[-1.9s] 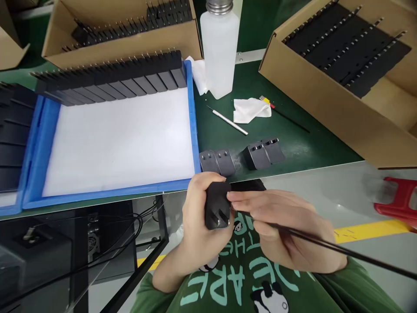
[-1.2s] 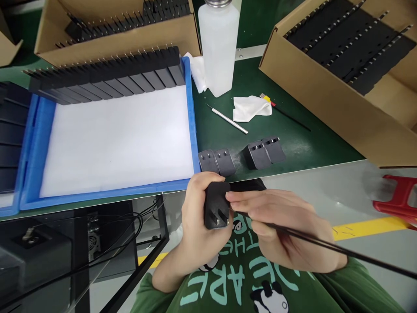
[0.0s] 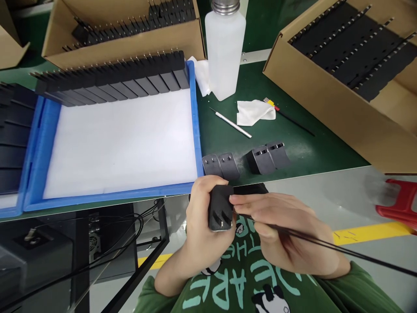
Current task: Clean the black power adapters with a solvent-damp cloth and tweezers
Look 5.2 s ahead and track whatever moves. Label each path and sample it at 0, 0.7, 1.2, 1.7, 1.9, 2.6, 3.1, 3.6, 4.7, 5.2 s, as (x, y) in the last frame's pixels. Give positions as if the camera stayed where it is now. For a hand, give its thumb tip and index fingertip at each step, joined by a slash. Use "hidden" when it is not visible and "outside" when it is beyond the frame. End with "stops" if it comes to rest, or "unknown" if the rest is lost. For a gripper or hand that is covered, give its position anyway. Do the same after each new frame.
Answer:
black power adapter: (221, 207) (211, 193) (210, 187) (209, 186) (209, 187) (209, 187) (213, 186) (214, 190) (219, 206) (215, 202)
black tweezers: (319, 243) (260, 186) (264, 178) (259, 181) (257, 180) (256, 177) (245, 172) (255, 172) (348, 199) (325, 254)
left hand: (227, 207)/(227, 186) (226, 186)/(221, 170) (224, 182)/(218, 163) (225, 182)/(217, 162) (225, 182)/(217, 162) (227, 185)/(217, 164) (226, 184)/(220, 162) (232, 186)/(227, 167) (229, 207)/(245, 186) (227, 200)/(233, 177)
right hand: (255, 223)/(248, 223) (231, 190)/(227, 184) (236, 186)/(235, 189) (234, 181)/(235, 186) (234, 183)/(233, 187) (233, 184)/(232, 187) (221, 178)/(233, 161) (230, 196)/(242, 161) (405, 176)/(297, 190) (251, 228)/(247, 228)

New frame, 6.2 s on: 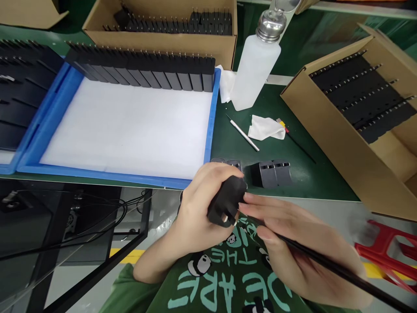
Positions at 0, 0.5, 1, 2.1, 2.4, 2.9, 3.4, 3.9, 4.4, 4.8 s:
black power adapter: (227, 201) (226, 201) (226, 200) (225, 200) (225, 200) (226, 199) (226, 199) (224, 198) (222, 196) (223, 185)
black tweezers: (319, 258) (320, 258) (321, 255) (321, 258) (321, 260) (321, 254) (320, 256) (320, 250) (330, 242) (309, 240)
left hand: (236, 201)/(247, 180) (232, 202)/(245, 182) (232, 201)/(245, 180) (233, 200)/(245, 181) (233, 202)/(245, 182) (232, 200)/(246, 181) (230, 201)/(242, 180) (230, 200)/(243, 181) (229, 197)/(241, 178) (232, 186)/(240, 169)
right hand: (254, 223)/(243, 223) (251, 222)/(241, 224) (252, 224)/(242, 222) (250, 220)/(242, 220) (249, 223)/(243, 221) (254, 215)/(247, 222) (247, 219)/(242, 226) (251, 215)/(249, 220) (312, 241)/(299, 224) (269, 240)/(265, 238)

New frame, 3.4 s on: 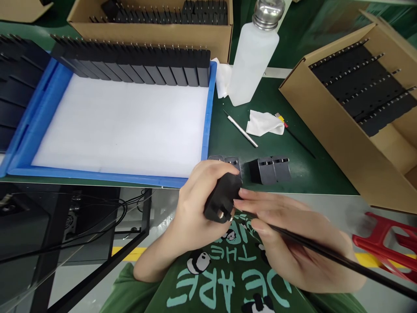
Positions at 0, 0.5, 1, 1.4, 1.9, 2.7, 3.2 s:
black power adapter: (223, 197) (222, 196) (219, 194) (219, 184) (216, 174) (230, 181) (245, 232)
black tweezers: (319, 250) (319, 244) (330, 237) (312, 236) (354, 177) (286, 157) (286, 157)
left hand: (227, 199)/(239, 178) (228, 198)/(240, 178) (226, 195)/(238, 175) (229, 184)/(237, 166) (229, 175)/(231, 153) (240, 182)/(237, 158) (257, 246)/(272, 200)
right hand: (245, 218)/(239, 226) (248, 214)/(246, 220) (312, 240)/(298, 223) (268, 239)/(264, 237) (312, 198)/(315, 184) (260, 207)/(245, 201) (264, 233)/(249, 227)

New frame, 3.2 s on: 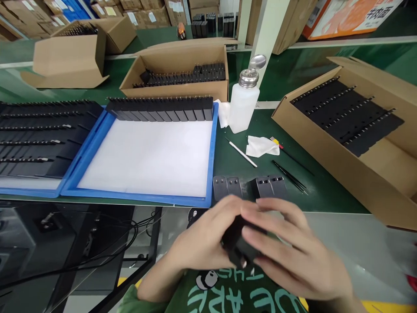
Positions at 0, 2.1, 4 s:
white cleaning cloth: (262, 146) (266, 177) hidden
pair of black power adapters: (227, 188) (233, 186) (242, 187)
left hand: (257, 258)/(261, 212) (242, 195)/(244, 171) (242, 196)/(245, 173)
right hand: (260, 243)/(243, 234) (273, 182)/(256, 166) unknown

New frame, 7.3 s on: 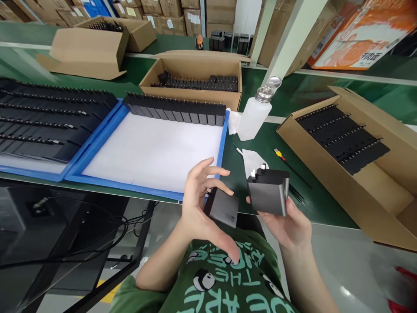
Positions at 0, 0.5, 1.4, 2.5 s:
black power adapter: (268, 193) (259, 215) (257, 219) hidden
white cleaning cloth: (253, 162) (253, 162) (253, 162) (294, 194)
pair of black power adapters: (222, 207) (242, 219) (240, 225) (250, 197)
left hand: (245, 267)/(212, 159) (266, 237)/(253, 179) (251, 227)/(253, 190) (250, 205)/(254, 183)
right hand: (281, 199)/(258, 184) (260, 239)/(259, 184) (250, 233)/(257, 191) (300, 214)/(300, 211)

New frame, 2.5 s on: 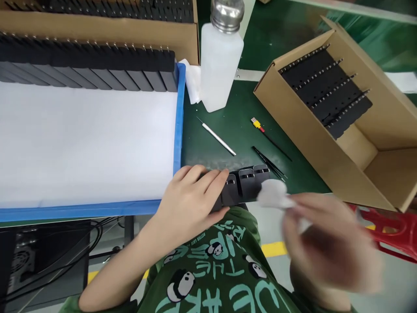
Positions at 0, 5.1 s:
white cleaning cloth: (275, 195) (270, 157)
pair of black power adapters: (222, 191) (350, 134)
right hand: (281, 208)/(282, 209) (347, 131)/(355, 125)

